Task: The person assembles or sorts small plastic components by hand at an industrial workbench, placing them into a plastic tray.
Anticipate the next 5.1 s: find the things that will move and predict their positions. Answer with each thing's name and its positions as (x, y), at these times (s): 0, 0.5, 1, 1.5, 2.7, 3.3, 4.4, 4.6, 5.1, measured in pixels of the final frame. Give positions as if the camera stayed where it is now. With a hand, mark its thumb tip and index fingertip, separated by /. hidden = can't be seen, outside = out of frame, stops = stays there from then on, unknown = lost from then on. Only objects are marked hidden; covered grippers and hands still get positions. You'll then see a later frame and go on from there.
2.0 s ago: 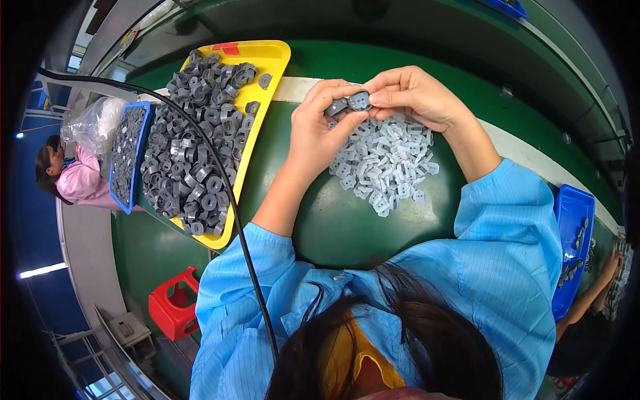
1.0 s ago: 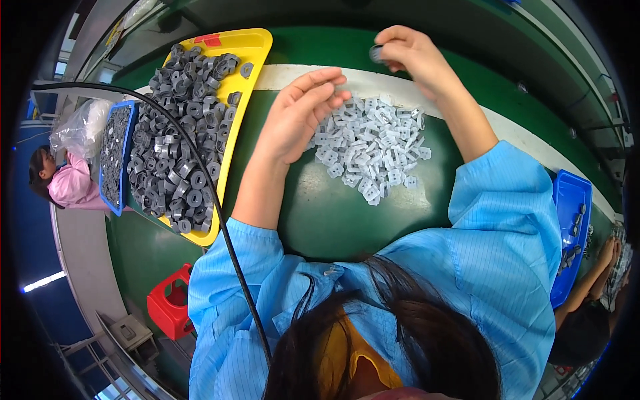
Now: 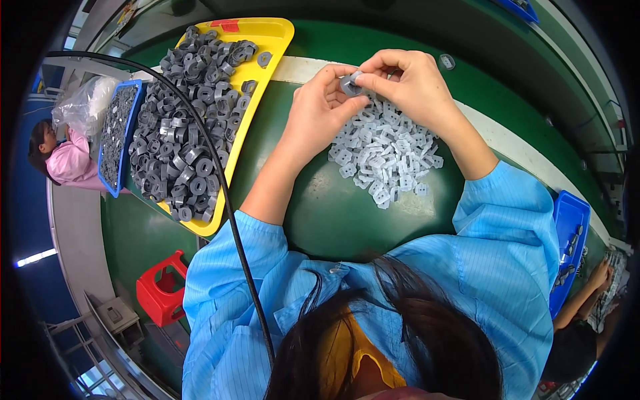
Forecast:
dark gray plastic ring: (350, 86) (410, 80) (370, 95) (376, 77) (447, 45) (544, 128) stops
dark gray plastic ring: hidden hidden hidden hidden hidden (292, 54) (350, 65) (350, 61) (341, 49)
dark gray plastic ring: hidden hidden hidden hidden hidden hidden (334, 80) (333, 77) (328, 63)
small white plastic insert: hidden hidden hidden hidden hidden hidden (355, 66) (356, 66) (328, 151)
left hand: (364, 97)/(357, 74) (332, 66)/(358, 64) (344, 75)/(365, 76) (360, 84)/(355, 59) (246, 89)/(238, 85) (290, 61)/(282, 55) (351, 82)/(344, 68) (347, 77)/(342, 64) (339, 65)/(333, 56)
right hand: (359, 81)/(364, 77) (362, 76)/(364, 69) (365, 91)/(370, 84) (362, 85)/(363, 80) (425, 43)/(428, 29) (399, 87)/(393, 78) (364, 74)/(366, 68) (372, 75)/(370, 71) (338, 128)/(336, 125)

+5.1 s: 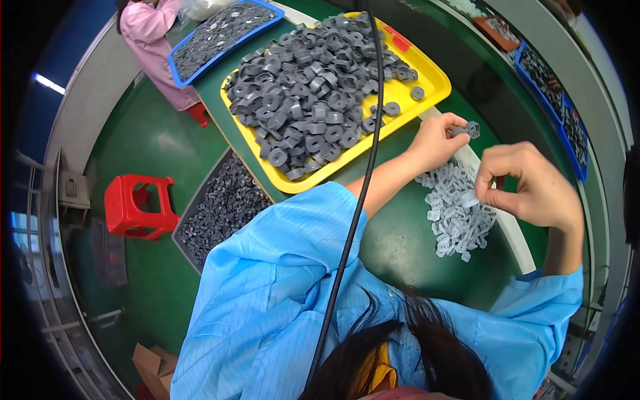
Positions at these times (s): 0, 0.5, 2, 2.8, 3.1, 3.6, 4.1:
dark gray plastic ring: (472, 129) (463, 113) (478, 145) (484, 156) (481, 152) (484, 152) (477, 171)
dark gray plastic ring: (457, 131) (448, 140) (460, 146) (466, 153) (462, 146) (465, 148) (465, 158)
left hand: (464, 139)/(461, 128) (455, 117)/(458, 122) (470, 156)/(467, 142) (474, 161)/(474, 149) (470, 156)/(470, 145) (472, 159)/(471, 148) (472, 168)/(476, 161)
right hand: (484, 191)/(488, 190) (480, 40)/(474, 34) (481, 151)/(481, 150) (485, 156)/(480, 148) (484, 156)/(485, 148) (487, 153)/(486, 147) (477, 172)/(474, 163)

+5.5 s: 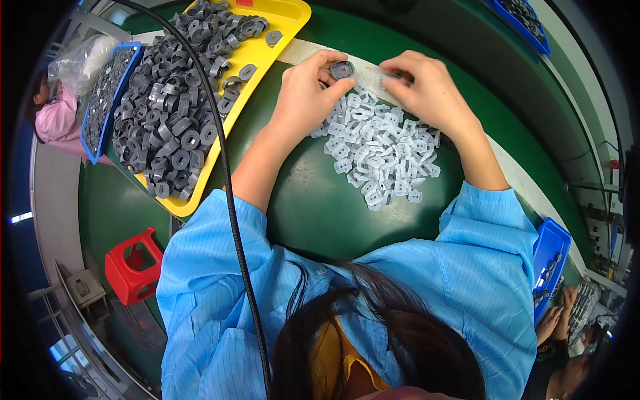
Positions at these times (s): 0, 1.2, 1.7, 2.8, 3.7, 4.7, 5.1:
dark gray plastic ring: (342, 70) (362, 86) (361, 75) hidden (488, 103) stops
dark gray plastic ring: hidden hidden hidden (323, 85) (358, 83) (352, 79) (401, 53)
left hand: (352, 86)/(342, 63) (367, 92)/(374, 67) (356, 58)/(369, 74) (339, 98)/(337, 73) (361, 98)/(370, 66) (369, 95)/(374, 69) (309, 48)/(308, 29)
right hand: (388, 82)/(389, 74) (375, 80)/(370, 78) (373, 79)/(369, 62) (374, 85)/(375, 80) (372, 87)/(379, 81) (377, 81)/(371, 70) (406, 55)/(407, 44)

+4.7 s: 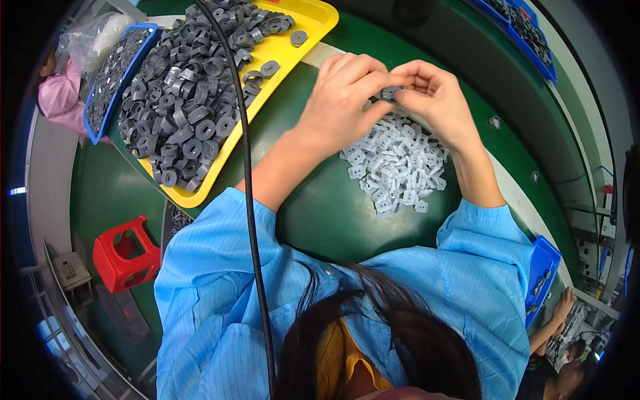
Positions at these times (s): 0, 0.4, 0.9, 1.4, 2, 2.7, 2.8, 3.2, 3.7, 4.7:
dark gray plastic ring: (390, 93) (424, 71) (467, 87) stops
dark gray plastic ring: (298, 38) (307, 39) (317, 41) (365, 78) (355, 70) (373, 82) (371, 84) (378, 94) (381, 108) hidden
left hand: (387, 106)/(397, 83) (333, 53)/(334, 34) (332, 54)/(326, 32) (372, 91)/(374, 68) (364, 82)/(363, 59) (379, 94)/(380, 68) (377, 94)/(379, 70) (386, 103)/(391, 75) (381, 122)/(393, 98) (285, 36)/(290, 18)
right hand: (397, 94)/(392, 83) (423, 71)/(425, 60) (411, 110)/(400, 100) (402, 111)/(393, 98) (397, 106)/(391, 91) (381, 86)/(382, 84) (380, 89)/(380, 88) (385, 87)/(380, 82) (389, 114)/(388, 107) (425, 65)/(427, 48)

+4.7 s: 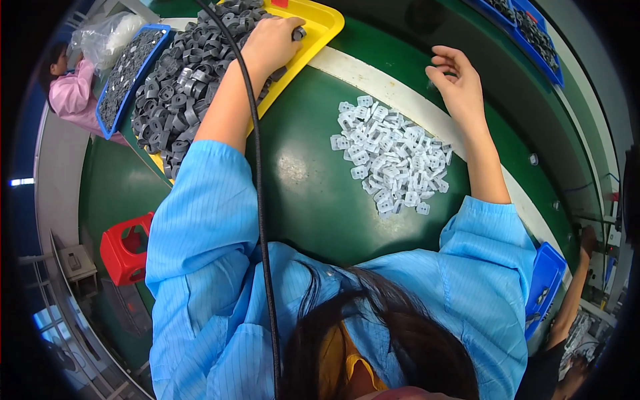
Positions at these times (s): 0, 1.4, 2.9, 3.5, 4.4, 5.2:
dark gray plastic ring: (298, 33) (350, 61) (373, 95) (380, 95) (388, 86) hidden
dark gray plastic ring: hidden (335, 62) hidden (364, 98) (364, 85) (364, 77)
left hand: (294, 40)/(299, 22) (356, 76)/(353, 48) (387, 101)/(384, 80) (386, 106)/(383, 84) (379, 97)/(389, 75) (362, 88)/(372, 65)
right hand: (429, 69)/(431, 53) (361, 102)/(373, 99) (383, 84)/(382, 85) (390, 89)/(386, 89) (391, 86)/(391, 72) (388, 96)/(393, 93)

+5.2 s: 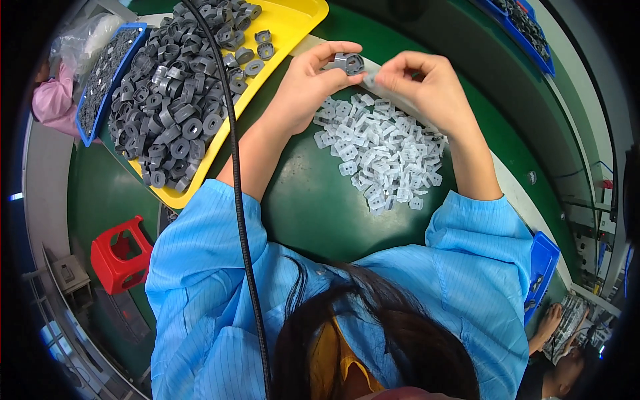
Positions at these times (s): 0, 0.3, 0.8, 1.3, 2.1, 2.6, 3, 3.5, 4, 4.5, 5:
dark gray plastic ring: (350, 64) (356, 69) (362, 73) (361, 81) (412, 76) (448, 75) stops
dark gray plastic ring: hidden hidden hidden hidden (328, 61) (358, 71) (361, 77) (366, 97) (387, 71) (440, 65) (440, 65)
dark gray plastic ring: (265, 51) (265, 51) (265, 51) (265, 51) (265, 51) (265, 51) (265, 51) (265, 51) (265, 51) (278, 37) (359, 58)
left hand: (348, 77)/(357, 52) (358, 84)/(370, 55) (360, 86)/(380, 59) (364, 95)/(377, 73) (346, 64)/(348, 49) (365, 86)/(361, 62) (371, 89)/(364, 64) (371, 109)/(384, 86) (369, 73)/(368, 44) (276, 38)/(260, 38) (347, 64)/(346, 54)
right hand: (376, 84)/(381, 80) (369, 72)/(374, 70) (375, 69)/(377, 68) (377, 84)/(377, 78) (388, 78)/(396, 74) (370, 74)/(374, 72) (368, 74)/(370, 72) (379, 101)/(378, 95) (391, 69)/(382, 58) (371, 88)/(365, 75) (374, 76)/(369, 72)

